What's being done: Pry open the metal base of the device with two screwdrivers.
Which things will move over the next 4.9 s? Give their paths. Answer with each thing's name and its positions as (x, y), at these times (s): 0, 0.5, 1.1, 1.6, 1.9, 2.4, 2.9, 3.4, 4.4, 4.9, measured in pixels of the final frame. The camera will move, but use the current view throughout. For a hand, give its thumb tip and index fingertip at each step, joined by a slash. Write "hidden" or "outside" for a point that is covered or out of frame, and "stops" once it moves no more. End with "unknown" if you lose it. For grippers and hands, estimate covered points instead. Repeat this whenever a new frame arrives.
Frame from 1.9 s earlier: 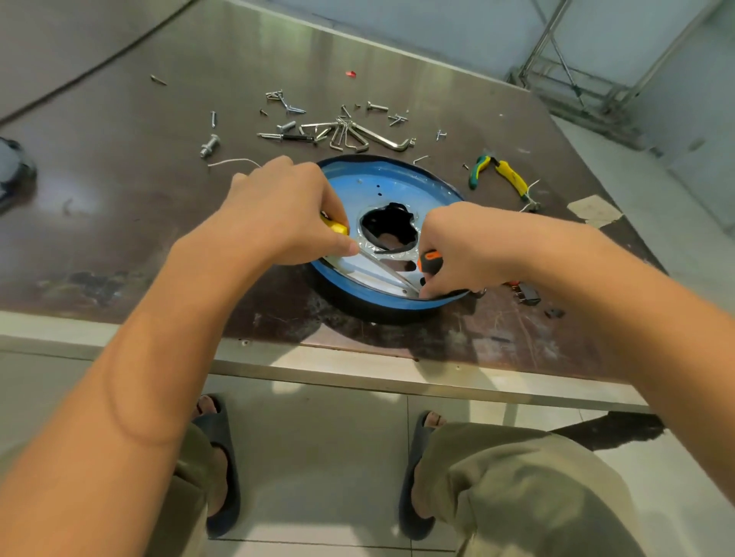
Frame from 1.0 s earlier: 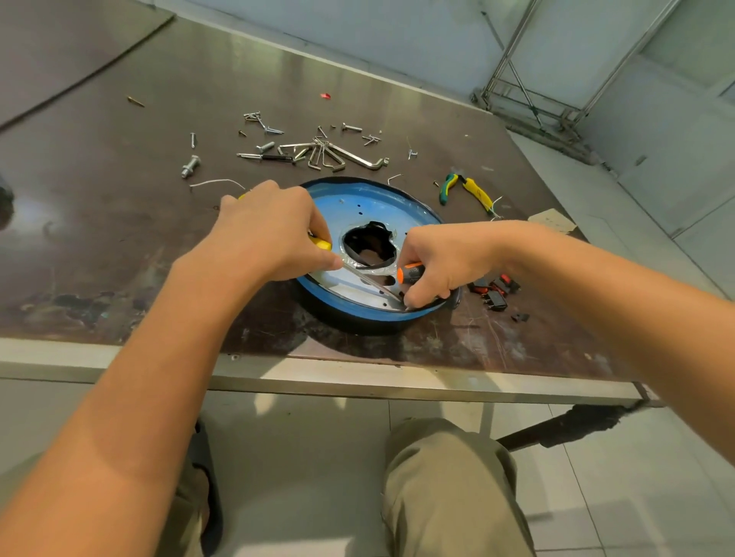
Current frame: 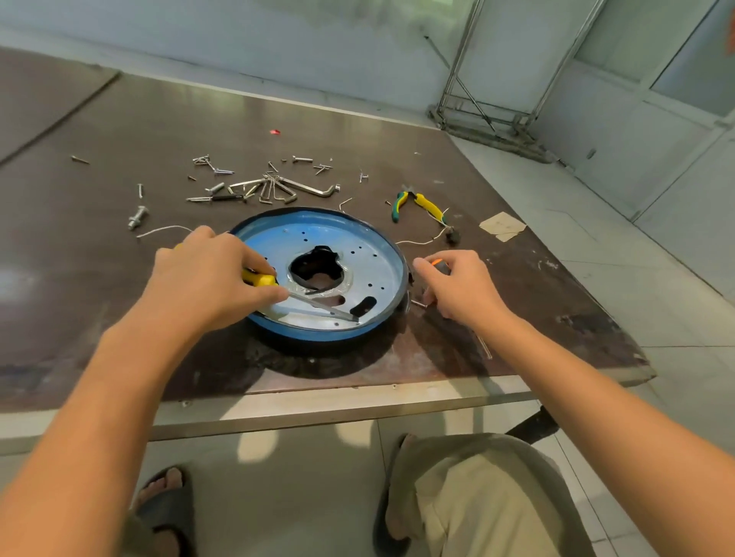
yellow-handled flat screwdriver: (272, 283) (247, 278) (207, 263) (230, 276) (233, 278) (233, 280) (232, 280) (256, 291) (233, 280) (234, 280)
black and orange screwdriver: (444, 270) (423, 291) (397, 237) (395, 203) (395, 224) (365, 257) (359, 257) (353, 257) (343, 263) (340, 260)
left hand: (292, 283)/(271, 265) (270, 281)/(243, 256) (232, 275)/(203, 255) (249, 293)/(231, 266) (252, 293)/(231, 274) (252, 296)/(238, 277) (253, 293)/(235, 278) (273, 304)/(259, 284) (252, 294)/(236, 278) (252, 294)/(238, 277)
right hand: (413, 259)/(417, 270) (389, 279)/(383, 257) (376, 245)/(369, 216) (367, 202)/(385, 206) (398, 157)/(386, 188) (371, 212)/(369, 229) (367, 212)/(359, 228) (369, 215)/(340, 212) (343, 230)/(331, 222) (349, 226)/(327, 208)

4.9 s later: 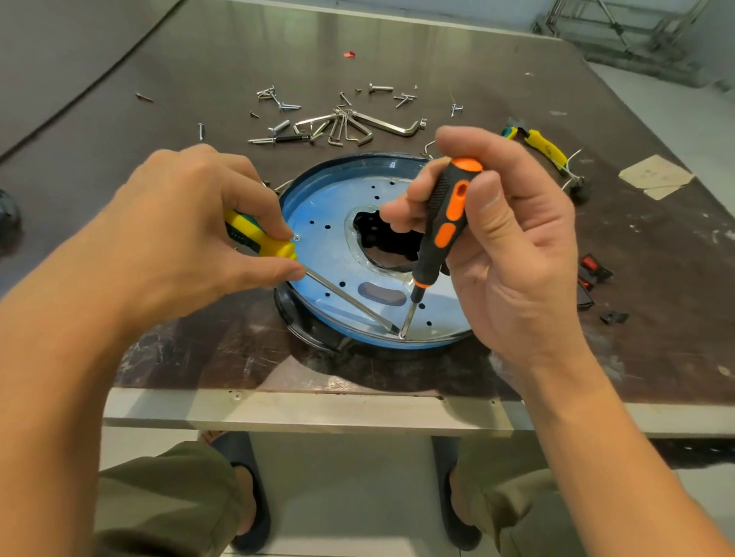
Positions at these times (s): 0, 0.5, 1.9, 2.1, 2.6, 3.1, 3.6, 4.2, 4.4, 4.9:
black and orange screwdriver: (441, 233) (435, 231) (435, 228) (432, 223) (445, 226) (440, 226) (437, 222) (444, 222) (443, 220) (439, 216)
right hand: (464, 177)/(427, 146) (437, 186)/(426, 148) (460, 167)/(434, 151) (452, 177)/(435, 146) (459, 176)/(438, 150) (436, 183)/(431, 149) (438, 176)/(440, 140) (463, 166)/(446, 147) (465, 174)/(448, 143) (466, 157)/(441, 141)

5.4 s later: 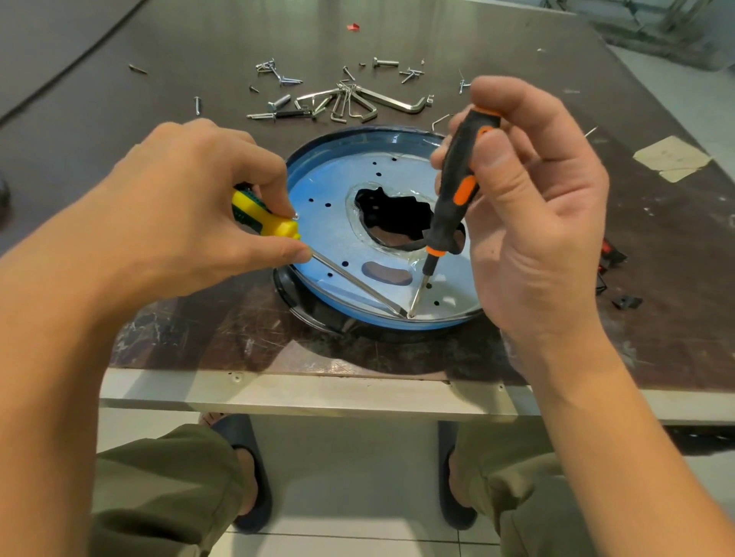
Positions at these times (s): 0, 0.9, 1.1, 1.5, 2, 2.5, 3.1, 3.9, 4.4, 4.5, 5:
right hand: (471, 140)/(463, 104) (475, 131)/(454, 107) (462, 146)/(459, 105) (472, 145)/(458, 101) (463, 142)/(457, 100) (458, 132)/(457, 100) (479, 127)/(462, 104) (475, 119)/(472, 91) (477, 145)/(466, 97) (474, 133)/(460, 97) (460, 143)/(459, 96)

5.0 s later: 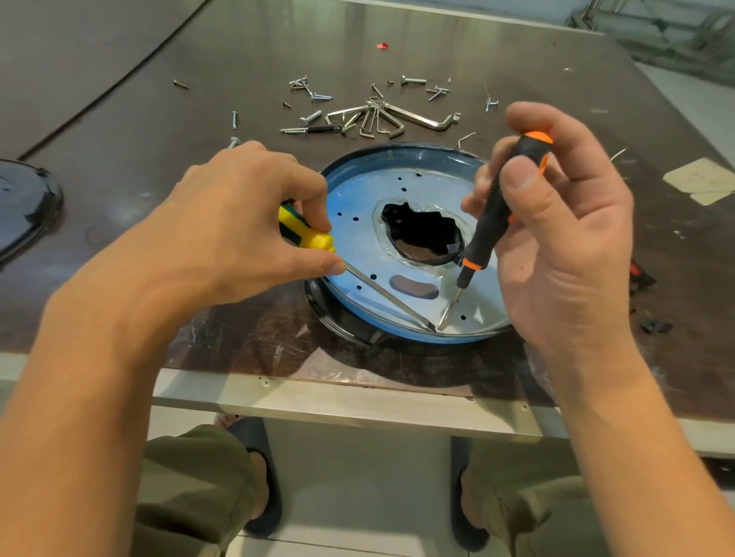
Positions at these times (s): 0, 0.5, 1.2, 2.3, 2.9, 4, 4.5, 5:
black and orange screwdriver: (497, 212) (494, 205) (493, 211) (492, 209) (484, 201) (490, 206) (499, 207) (487, 206)
right hand: (495, 168)/(497, 124) (513, 160)/(506, 117) (501, 159)/(498, 126) (496, 164)/(492, 124) (509, 163)/(492, 122) (519, 160)/(502, 125) (522, 153)/(502, 121) (507, 155)/(498, 121)

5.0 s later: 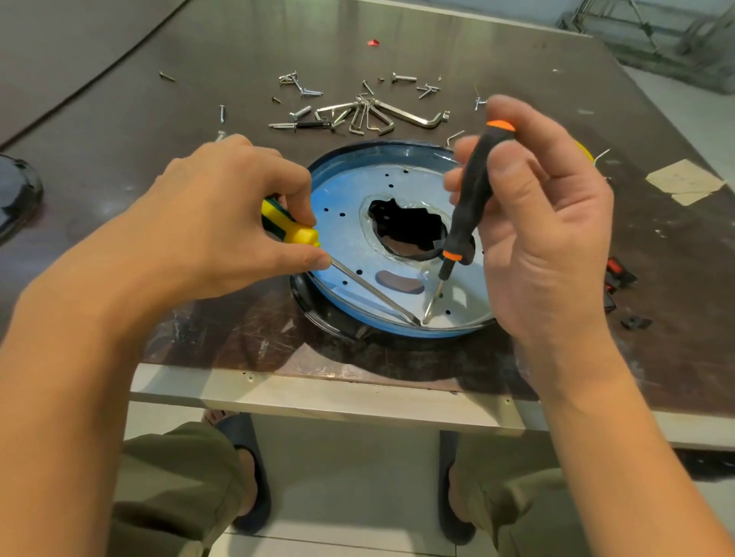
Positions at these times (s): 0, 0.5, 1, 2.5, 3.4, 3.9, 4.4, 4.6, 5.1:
right hand: (490, 151)/(482, 116) (505, 149)/(487, 120) (481, 153)/(479, 120) (500, 164)/(483, 125) (492, 160)/(480, 118) (483, 151)/(473, 119) (477, 164)/(481, 115) (494, 155)/(488, 115) (473, 162)/(482, 113)

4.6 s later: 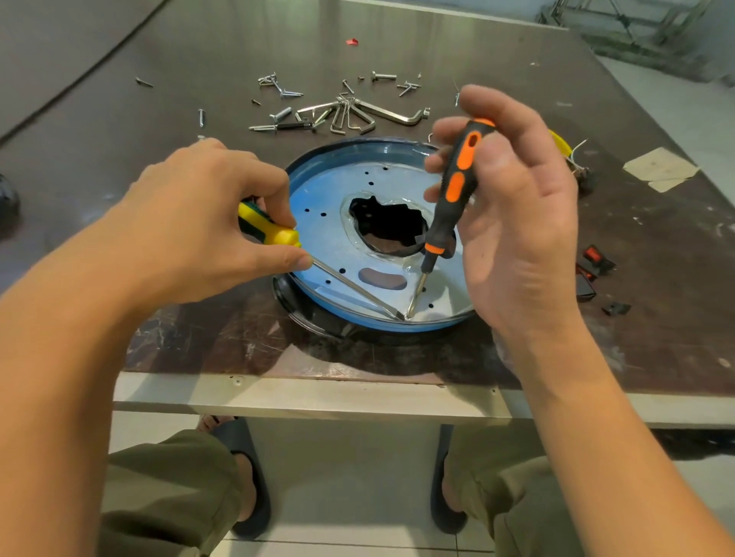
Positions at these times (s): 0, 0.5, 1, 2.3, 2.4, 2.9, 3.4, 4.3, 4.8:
yellow-handled flat screwdriver: (292, 240) (292, 240) (289, 240) (288, 239) (287, 237) (300, 241) (300, 237) (247, 201) (233, 194)
black and orange screwdriver: (454, 195) (445, 193) (448, 177) (418, 269) (419, 268) (419, 262) (655, 257) (549, 277) (544, 213)
long silver screw: (408, 316) (408, 316) (406, 316) (399, 304) (400, 303) (404, 304) (545, 254) hidden hidden
left hand: (318, 258)/(289, 232) (319, 260)/(290, 233) (324, 257)/(286, 231) (319, 251)/(282, 226) (319, 249)/(282, 226) (330, 249)/(293, 230) (332, 248)/(293, 224) (281, 208)/(244, 187) (265, 208)/(229, 185)
right hand: (464, 151)/(457, 112) (445, 158)/(452, 110) (472, 144)/(457, 105) (396, 300)/(421, 296) (397, 302)/(419, 295) (402, 303)/(425, 297) (573, 244)/(595, 262) (497, 256)/(492, 248) (491, 208)/(467, 199)

